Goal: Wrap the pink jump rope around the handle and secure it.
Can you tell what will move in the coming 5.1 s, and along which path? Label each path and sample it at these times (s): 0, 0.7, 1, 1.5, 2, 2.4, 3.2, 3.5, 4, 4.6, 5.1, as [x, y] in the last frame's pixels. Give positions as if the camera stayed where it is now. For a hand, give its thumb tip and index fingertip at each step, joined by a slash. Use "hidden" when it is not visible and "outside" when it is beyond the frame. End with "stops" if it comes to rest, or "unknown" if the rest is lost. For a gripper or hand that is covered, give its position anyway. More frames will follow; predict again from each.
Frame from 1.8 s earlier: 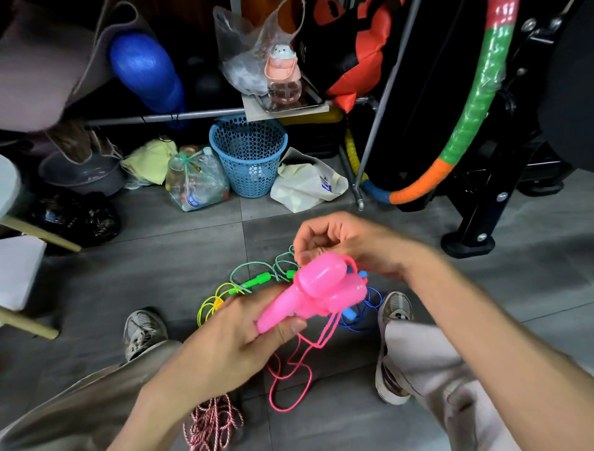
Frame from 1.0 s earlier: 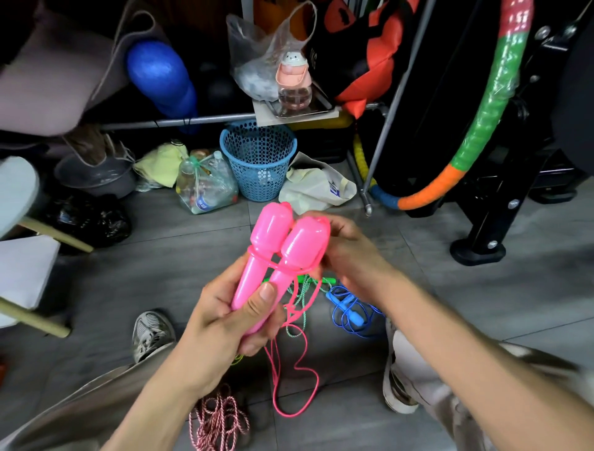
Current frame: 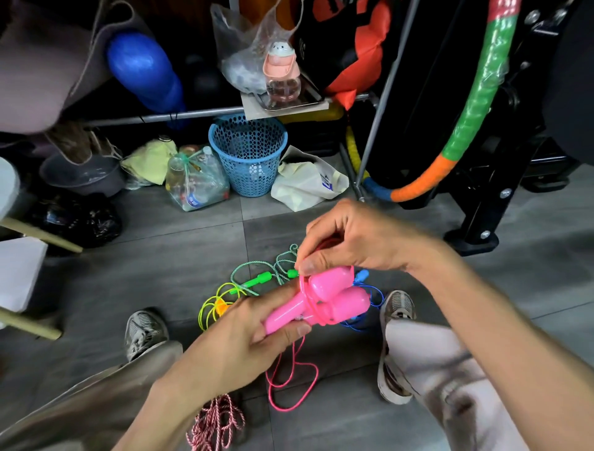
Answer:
pink plastic jump rope: [316, 303] [228, 240] [267, 252] [280, 266] [280, 270] [274, 282] [274, 260] [260, 255] [249, 251] [302, 317] [253, 252]
left hand: [312, 325]/[320, 314] [229, 259]/[226, 282] [249, 300]/[246, 271] [283, 278]/[290, 306] [284, 297]/[309, 315] [292, 326]/[306, 343] [278, 293]/[294, 312] [265, 288]/[284, 302] [252, 275]/[240, 288] [295, 330]/[277, 326] [258, 291]/[245, 315]
right hand: [300, 269]/[297, 266] [260, 251]/[254, 267] [252, 237]/[265, 276] [273, 242]/[276, 265] [268, 240]/[271, 272] [258, 262]/[255, 271] [283, 258]/[275, 262] [276, 260]/[272, 263] [282, 289]/[288, 301] [279, 308]/[289, 281] [261, 262]/[280, 283]

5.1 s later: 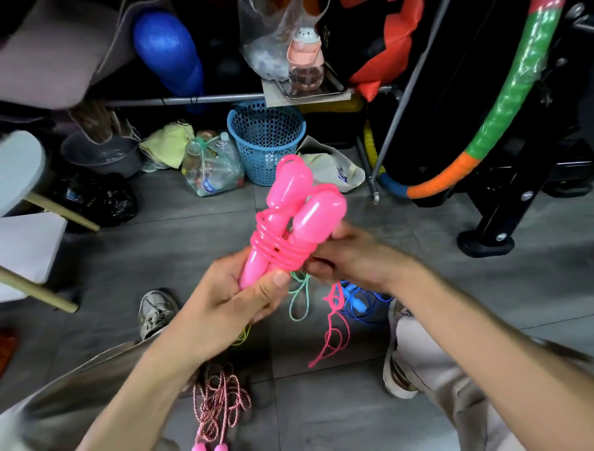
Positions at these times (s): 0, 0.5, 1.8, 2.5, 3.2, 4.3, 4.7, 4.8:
pink plastic jump rope: [285, 234] [299, 222] [267, 219] [289, 237] [337, 312] [281, 233] [285, 230] [284, 229]
left hand: [291, 272]/[275, 295] [280, 278]/[270, 267] [271, 240]/[265, 270] [280, 269]/[275, 273] [308, 328]/[303, 321] [282, 261]/[272, 276] [282, 264]/[282, 283] [285, 263]/[285, 284]
right hand: [289, 246]/[310, 266] [268, 234]/[281, 258] [295, 260]/[312, 278] [306, 277]/[335, 284] [302, 295]/[322, 274] [288, 268]/[276, 278] [288, 261]/[301, 274] [285, 265]/[294, 274]

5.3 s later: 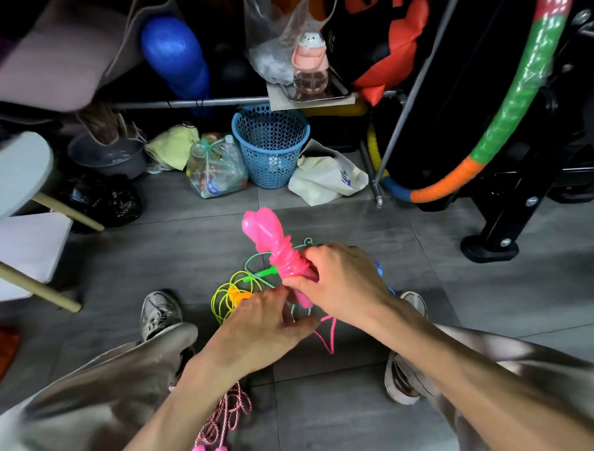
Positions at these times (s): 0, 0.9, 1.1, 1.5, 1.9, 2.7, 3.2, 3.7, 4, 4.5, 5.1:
pink plastic jump rope: [283, 253] [298, 280] [292, 273] [288, 261] [285, 262] [296, 298] [299, 277] [295, 266] [291, 265] [296, 264] [266, 266]
left hand: [316, 309]/[294, 313] [273, 298]/[277, 275] [278, 292]/[279, 269] [302, 290]/[303, 239] [302, 297]/[302, 252] [281, 301]/[288, 282] [311, 300]/[308, 292] [326, 299]/[320, 272] [317, 294]/[294, 227] [317, 287]/[290, 241] [271, 263]/[256, 236]
right hand: [281, 277]/[311, 274] [313, 272]/[308, 265] [313, 262]/[295, 261] [300, 248]/[314, 249] [313, 255]/[322, 260] [305, 272]/[299, 263] [296, 240]/[317, 243] [309, 233]/[312, 231] [307, 235]/[312, 242] [310, 224]/[324, 243] [251, 295]/[265, 224]

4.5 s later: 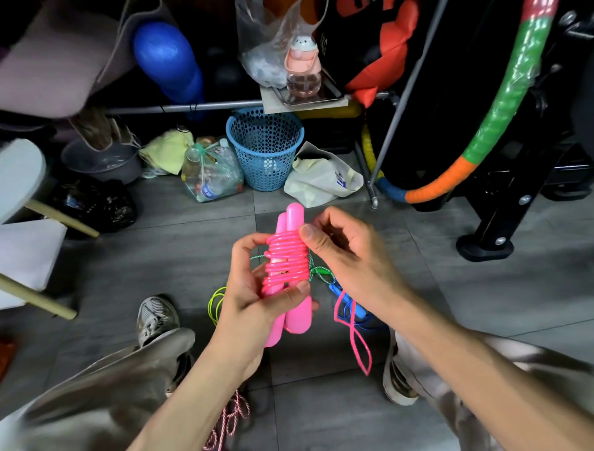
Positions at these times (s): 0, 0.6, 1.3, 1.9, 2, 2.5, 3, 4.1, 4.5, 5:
pink plastic jump rope: [288, 268] [258, 270] [297, 294] [332, 308] [331, 298] [271, 242] [295, 281] [270, 253] [295, 291] [323, 323]
left hand: [309, 291]/[281, 245] [263, 268]/[249, 241] [284, 315]/[275, 274] [323, 343]/[294, 348] [321, 340]/[300, 357] [281, 260]/[252, 294] [297, 306]/[284, 314] [268, 285]/[248, 297] [283, 301]/[266, 306] [317, 344]/[286, 334]
right hand: [301, 228]/[315, 246] [243, 300]/[256, 228] [309, 313]/[272, 274] [322, 246]/[305, 286] [329, 213]/[312, 276] [307, 278]/[312, 286] [316, 271]/[335, 279] [307, 266]/[317, 272] [306, 292]/[320, 270] [309, 287]/[315, 292]

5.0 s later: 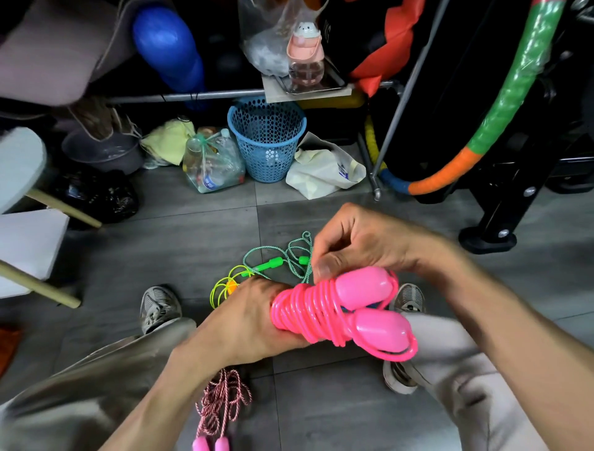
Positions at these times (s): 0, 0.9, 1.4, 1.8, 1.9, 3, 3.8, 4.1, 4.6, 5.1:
pink plastic jump rope: [325, 311] [276, 246] [271, 251] [270, 251] [271, 251] outside outside outside outside outside
left hand: [319, 332]/[287, 321] [295, 279]/[287, 287] [300, 286]/[281, 296] [311, 300]/[280, 253] [287, 275]/[281, 242] outside outside/[312, 436] [293, 445]/[303, 446] outside/[288, 443] outside/[307, 445]
right hand: [311, 274]/[317, 280] [300, 250]/[299, 242] [292, 257]/[287, 246] [286, 246]/[297, 239] [289, 244]/[303, 240] [347, 450]/outside [328, 425]/[314, 402] [323, 427]/[319, 402] [319, 434]/[308, 424] outside

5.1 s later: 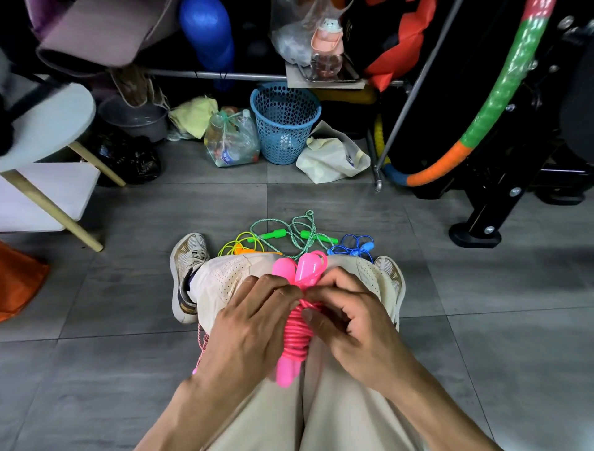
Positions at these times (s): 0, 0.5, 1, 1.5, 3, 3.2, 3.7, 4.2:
pink plastic jump rope: [298, 321] [294, 323] [288, 308] [295, 271] [300, 264] [298, 264] [311, 262] [311, 279]
left hand: [293, 301]/[301, 295] [288, 292]/[294, 304] [282, 292]/[287, 288] [294, 265]/[305, 261] [317, 297]/[303, 246] [309, 294]/[292, 242] [285, 265]/[293, 264] [288, 282]/[286, 281]
right hand: [303, 306]/[297, 307] [304, 297]/[302, 293] [300, 275]/[300, 279] [296, 280]/[298, 275] [334, 231]/[318, 238] [333, 235]/[321, 238] [334, 234]/[327, 243] [327, 257]/[325, 259]

